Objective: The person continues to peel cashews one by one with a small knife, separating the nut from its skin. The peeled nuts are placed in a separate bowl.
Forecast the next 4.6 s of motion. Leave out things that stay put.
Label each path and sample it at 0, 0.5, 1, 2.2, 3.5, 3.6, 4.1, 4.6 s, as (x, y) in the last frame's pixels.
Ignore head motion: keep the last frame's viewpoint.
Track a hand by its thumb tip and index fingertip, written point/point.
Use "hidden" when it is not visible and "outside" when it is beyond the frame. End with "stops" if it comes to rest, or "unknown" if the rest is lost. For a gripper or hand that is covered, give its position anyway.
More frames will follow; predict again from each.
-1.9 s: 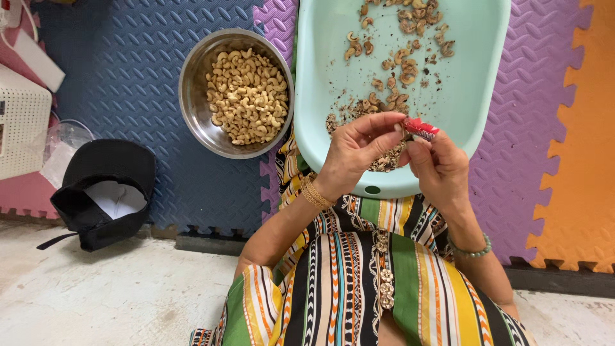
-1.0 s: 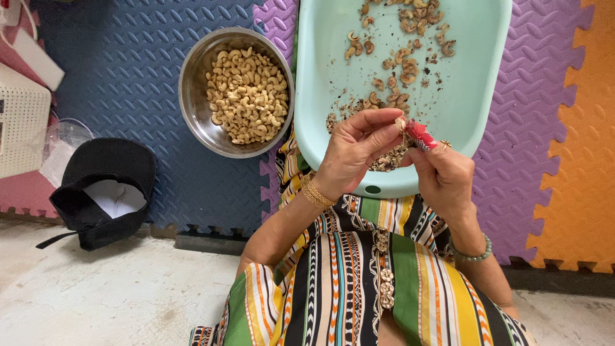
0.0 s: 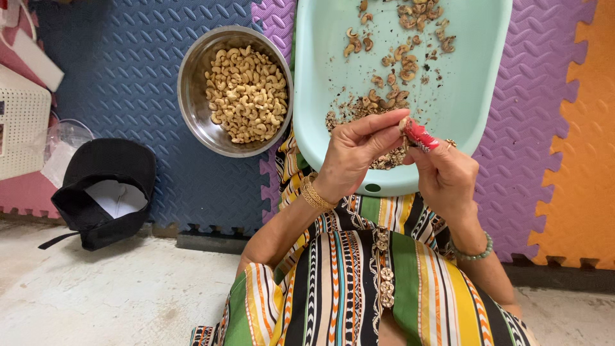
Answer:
small knife: (410, 141) (414, 140) (419, 139) (407, 134) (407, 133) (407, 133) (408, 133) (423, 133)
right hand: (412, 147)/(410, 136) (417, 146)/(414, 137) (424, 142)/(416, 124) (414, 142)/(409, 130) (415, 141)/(409, 132) (414, 142)/(409, 133) (413, 141)/(410, 135) (429, 137)/(421, 110)

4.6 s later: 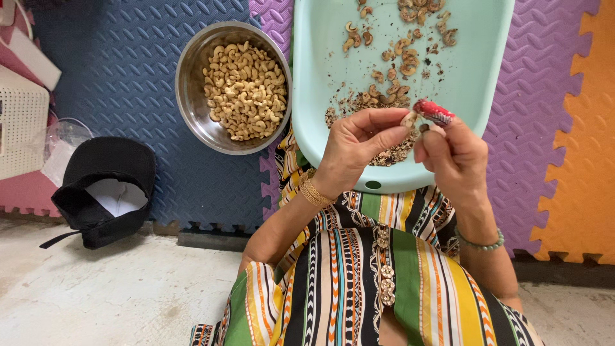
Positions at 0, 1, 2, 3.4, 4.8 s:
small knife: (424, 128) (411, 128) (419, 134) (415, 134) (418, 130)
cashew nut: (409, 119) (403, 118) (400, 114) (399, 115) (394, 114)
left hand: (406, 132)/(406, 110) (400, 131)/(400, 111) (396, 120)/(401, 100) (400, 126)/(395, 106) (385, 119)/(394, 102)
right hand: (430, 132)/(422, 105) (416, 136)/(410, 129) (423, 140)/(417, 118) (416, 141)/(406, 128) (422, 132)/(412, 127)

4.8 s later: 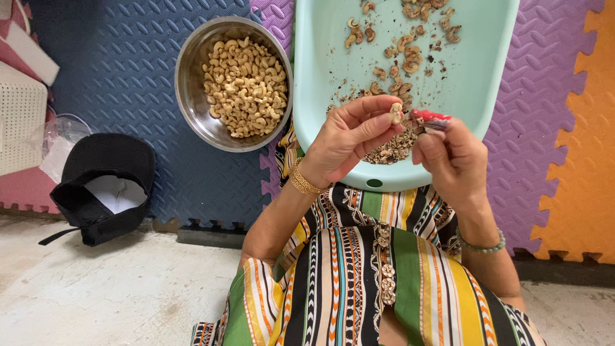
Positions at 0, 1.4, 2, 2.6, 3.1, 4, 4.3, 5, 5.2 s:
left hand: (387, 117)/(396, 100) (397, 122)/(404, 103) (396, 124)/(403, 105) (402, 124)/(407, 101) (398, 125)/(402, 102) (398, 124)/(402, 112) (395, 124)/(406, 104) (391, 118)/(403, 102) (390, 117)/(403, 101)
right hand: (424, 131)/(415, 126) (413, 138)/(406, 129) (415, 130)/(411, 119) (415, 135)/(410, 128) (417, 133)/(408, 126) (423, 133)/(414, 125) (432, 132)/(427, 111) (419, 143)/(410, 134) (418, 143)/(409, 133)

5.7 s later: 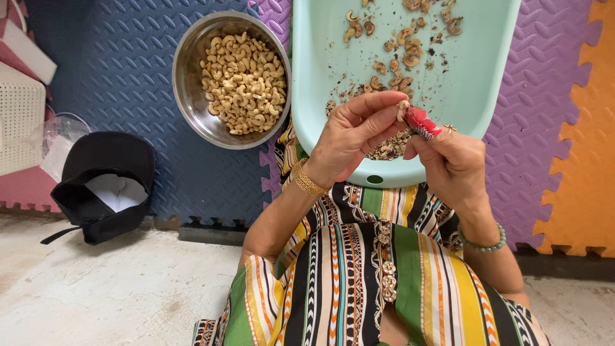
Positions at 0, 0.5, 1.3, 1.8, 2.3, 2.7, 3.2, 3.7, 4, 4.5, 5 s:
small knife: (414, 130) (414, 126) (414, 123) (410, 124) (411, 125) (411, 122) (411, 123) (417, 122) (438, 116) (424, 124) (417, 134)
right hand: (416, 136)/(408, 128) (416, 127)/(407, 113) (416, 131)/(409, 117) (418, 131)/(410, 119) (416, 129)/(404, 115) (419, 131)/(409, 126) (417, 129)/(407, 122) (422, 125)/(410, 111) (443, 119)/(430, 100) (431, 129)/(422, 110) (417, 140)/(406, 116)

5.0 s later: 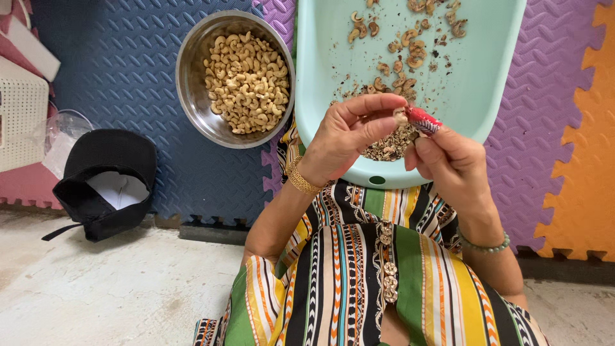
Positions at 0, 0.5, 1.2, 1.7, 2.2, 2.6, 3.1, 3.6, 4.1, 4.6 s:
small knife: (421, 135) (425, 136) (432, 134) (400, 154) (411, 134) (420, 127) (420, 127) (454, 119) (477, 120) (470, 122)
cashew nut: (400, 115) (400, 113) (403, 111) (377, 136) (374, 112) (389, 107) (393, 110) (315, 92) hidden hidden
left hand: (393, 120)/(399, 99) (392, 116)/(401, 98) (393, 119)/(406, 98) (374, 142)/(378, 130) (375, 118)/(381, 102) (382, 106)/(390, 97) (384, 107)/(394, 92) (310, 96)/(309, 79) (247, 104)/(246, 101) (269, 96)/(270, 81)
right hand: (421, 141)/(410, 116) (432, 142)/(414, 115) (439, 137)/(418, 133) (400, 161)/(390, 159) (415, 144)/(400, 132) (430, 131)/(417, 118) (424, 134)/(416, 113) (457, 124)/(448, 98) (478, 123)/(470, 103) (473, 127)/(460, 126)

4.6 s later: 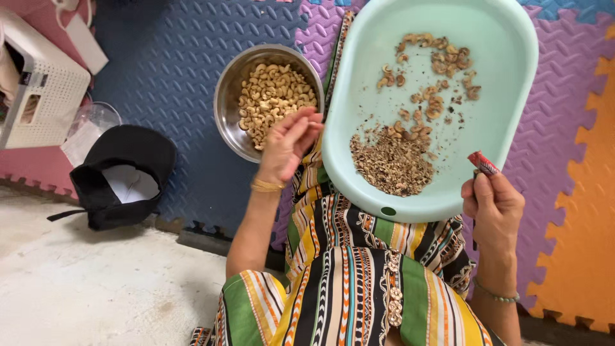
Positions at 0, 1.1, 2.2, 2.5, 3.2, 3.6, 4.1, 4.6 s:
small knife: (478, 172) (473, 171) (438, 173) (438, 175) (434, 179) (432, 178) (425, 176) (431, 176)
left hand: (309, 123)/(312, 111) (390, 168)/(394, 161) (416, 164)/(431, 144) (420, 166)/(435, 150) (420, 164)/(428, 144) (418, 169)/(424, 147) (418, 168)/(420, 148) (412, 159)/(418, 145)
right hand: (480, 176)/(469, 174) (474, 174)/(465, 177) (445, 176)/(445, 152) (439, 183)/(440, 161) (437, 185)/(437, 158) (431, 189)/(434, 158) (426, 185)/(424, 177) (431, 184)/(427, 164)

